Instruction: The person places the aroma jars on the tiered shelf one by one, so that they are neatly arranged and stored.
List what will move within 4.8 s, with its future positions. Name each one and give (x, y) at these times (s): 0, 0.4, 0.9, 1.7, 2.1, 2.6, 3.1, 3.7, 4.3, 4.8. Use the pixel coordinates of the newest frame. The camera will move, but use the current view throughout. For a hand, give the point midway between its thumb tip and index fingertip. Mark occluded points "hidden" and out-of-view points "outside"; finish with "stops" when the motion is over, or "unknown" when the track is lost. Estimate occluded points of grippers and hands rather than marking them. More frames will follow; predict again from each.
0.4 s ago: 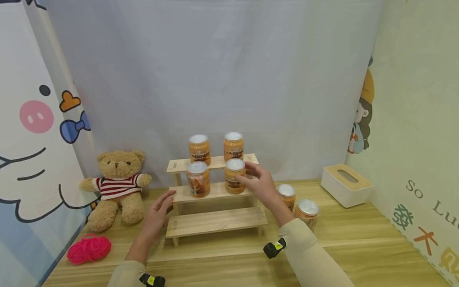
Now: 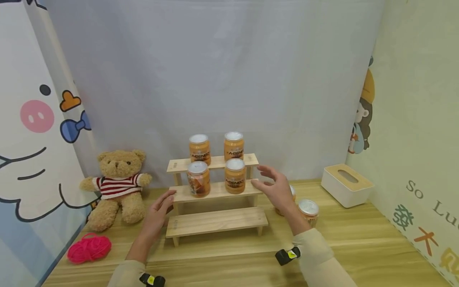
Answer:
orange can with silver lid: (309, 212) (309, 212) (309, 212) (302, 217) (303, 218) (295, 208) (262, 202) (240, 205) (214, 212) (208, 211)
right hand: (251, 171) (281, 178) (297, 198) (295, 205) (296, 205) (289, 197) (258, 191) (236, 193) (211, 201) (204, 200)

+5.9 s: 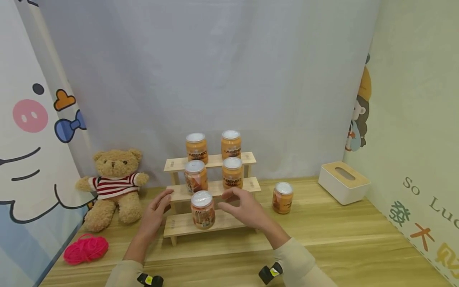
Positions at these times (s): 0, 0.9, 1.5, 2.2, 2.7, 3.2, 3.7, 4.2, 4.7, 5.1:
orange can with silver lid: (283, 199) (283, 199) (283, 199) (283, 199) (283, 198) (284, 198) (284, 198) (281, 191) (266, 197) (241, 208)
right hand: (218, 197) (255, 182) (270, 176) (276, 177) (276, 183) (276, 185) (276, 184) (273, 179) (259, 184) (237, 195)

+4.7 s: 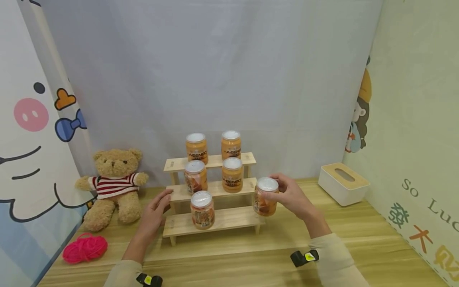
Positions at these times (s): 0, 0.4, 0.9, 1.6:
orange can with silver lid: (265, 197) (243, 208) (236, 207) (234, 206)
right hand: (258, 184) (237, 196) (233, 196) (232, 197)

